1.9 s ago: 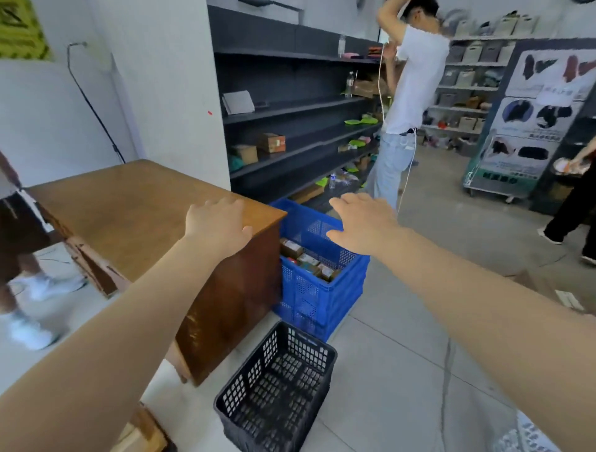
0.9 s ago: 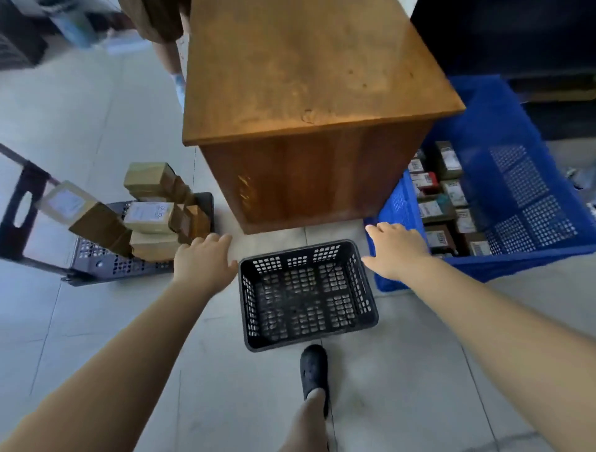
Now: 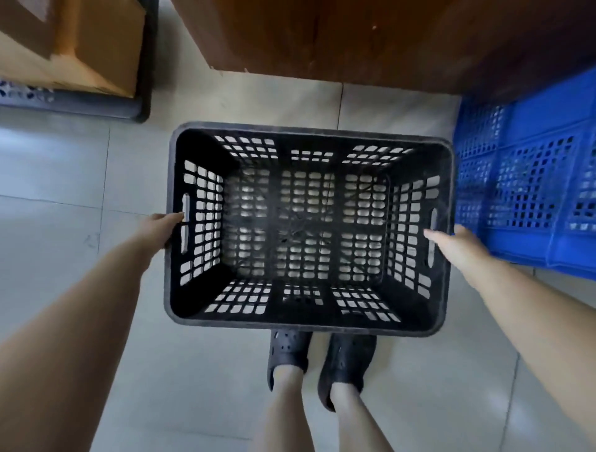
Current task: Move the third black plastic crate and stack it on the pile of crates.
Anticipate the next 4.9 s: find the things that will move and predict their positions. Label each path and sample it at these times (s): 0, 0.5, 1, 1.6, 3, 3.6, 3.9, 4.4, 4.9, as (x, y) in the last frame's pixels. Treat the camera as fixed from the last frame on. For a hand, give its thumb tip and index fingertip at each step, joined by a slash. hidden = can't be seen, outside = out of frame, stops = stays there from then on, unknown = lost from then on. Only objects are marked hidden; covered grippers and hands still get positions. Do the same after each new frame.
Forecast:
black plastic crate: (308, 228) (305, 246) outside hidden hidden hidden hidden hidden hidden
left hand: (183, 214)/(180, 225) (135, 213)/(161, 245) unknown
right hand: (421, 227)/(448, 225) (471, 209)/(440, 244) unknown

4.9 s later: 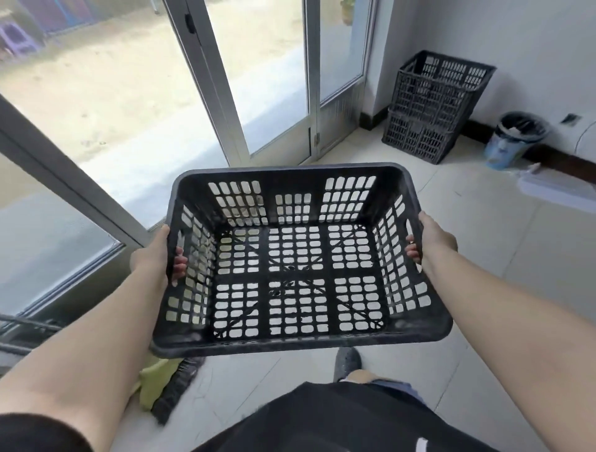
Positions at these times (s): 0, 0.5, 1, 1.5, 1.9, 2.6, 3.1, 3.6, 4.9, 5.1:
black plastic crate: (297, 263) (346, 137) (365, 65) (406, 22) (424, 6) outside outside outside (470, 1) outside
left hand: (167, 222)/(179, 248) (249, 124)/(255, 143) (295, 63)/(295, 79) (343, 23)/(342, 37) (370, 8)/(367, 21) outside outside/(425, 2) (427, 5)/(427, 13) (430, 8)/(420, 17) outside
right hand: (419, 212)/(408, 234) (437, 126)/(427, 147) (444, 77)/(435, 91) (471, 43)/(465, 53) (487, 27)/(476, 45) (518, 10)/(508, 27) (527, 10)/(515, 20) (522, 22)/(511, 31) (515, 20)/(519, 31) (515, 4)/(521, 9)

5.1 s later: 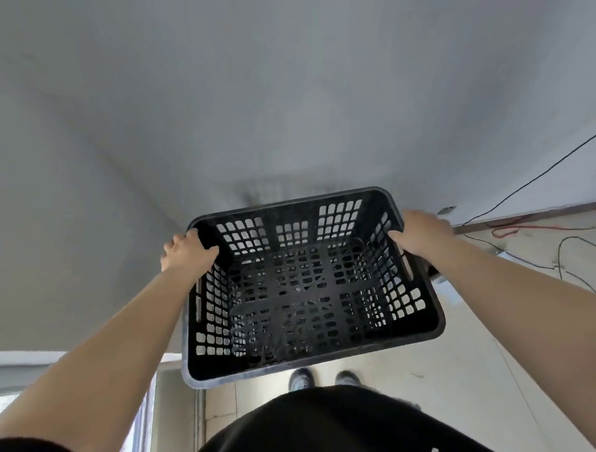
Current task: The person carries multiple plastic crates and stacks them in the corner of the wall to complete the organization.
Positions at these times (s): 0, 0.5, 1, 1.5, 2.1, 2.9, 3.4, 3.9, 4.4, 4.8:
left hand: (213, 246)/(193, 235) (294, 84)/(284, 46) outside unknown
right hand: (390, 228)/(399, 222) (467, 118)/(499, 77) unknown

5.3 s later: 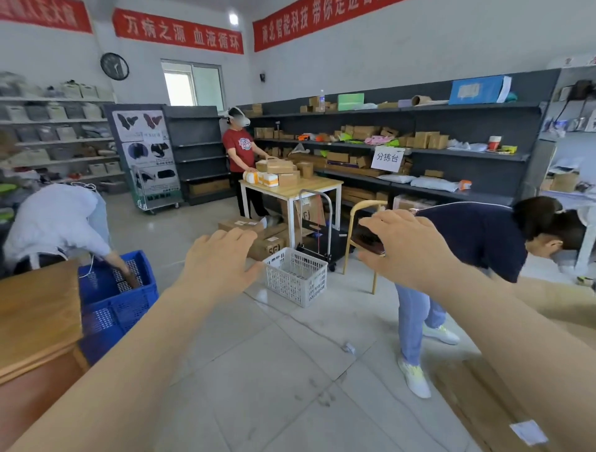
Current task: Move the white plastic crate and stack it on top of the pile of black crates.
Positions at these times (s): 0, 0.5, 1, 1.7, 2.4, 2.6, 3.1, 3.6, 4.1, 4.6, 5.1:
white plastic crate: (295, 276) (295, 276) (295, 276) (295, 276) (295, 276) (295, 276) (295, 276) (295, 276) (296, 276) (292, 273) (284, 247)
left hand: (263, 254)/(258, 224) (284, 205)/(276, 190) (258, 189)/(251, 179) (252, 177)/(248, 170) (261, 175)/(261, 171) (263, 179)/(264, 176) (276, 201)/(276, 200) (279, 240)/(279, 241) (275, 254)/(275, 261) (274, 252)/(274, 257) (271, 224)/(271, 229)
right hand: (355, 248)/(357, 214) (337, 200)/(334, 183) (294, 188)/(293, 176) (279, 177)/(279, 169) (284, 177)/(287, 173) (286, 181)/(291, 177) (300, 208)/(305, 208) (306, 254)/(312, 256) (318, 272)/(316, 277) (320, 270)/(313, 274) (314, 245)/(306, 248)

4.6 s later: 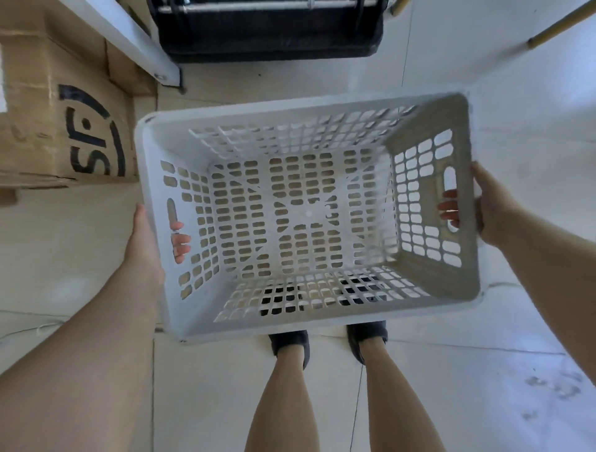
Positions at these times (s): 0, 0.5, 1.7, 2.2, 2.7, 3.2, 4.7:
white plastic crate: (312, 214) (325, 308) hidden hidden hidden hidden outside
left hand: (145, 202)/(183, 227) outside unknown
right hand: (469, 161)/(445, 200) outside unknown

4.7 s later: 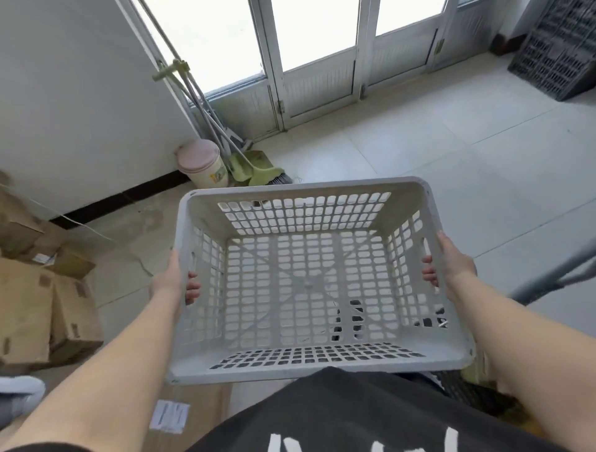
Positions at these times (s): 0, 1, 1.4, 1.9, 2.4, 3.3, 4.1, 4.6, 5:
white plastic crate: (312, 282) (355, 79) (400, 33) outside outside outside outside outside outside
left hand: (175, 246)/(195, 273) (281, 43)/(285, 65) outside/(340, 12) outside outside outside outside outside outside
right hand: (438, 230)/(424, 262) (449, 59)/(434, 84) (494, 25)/(477, 45) outside/(533, 8) outside outside outside outside outside

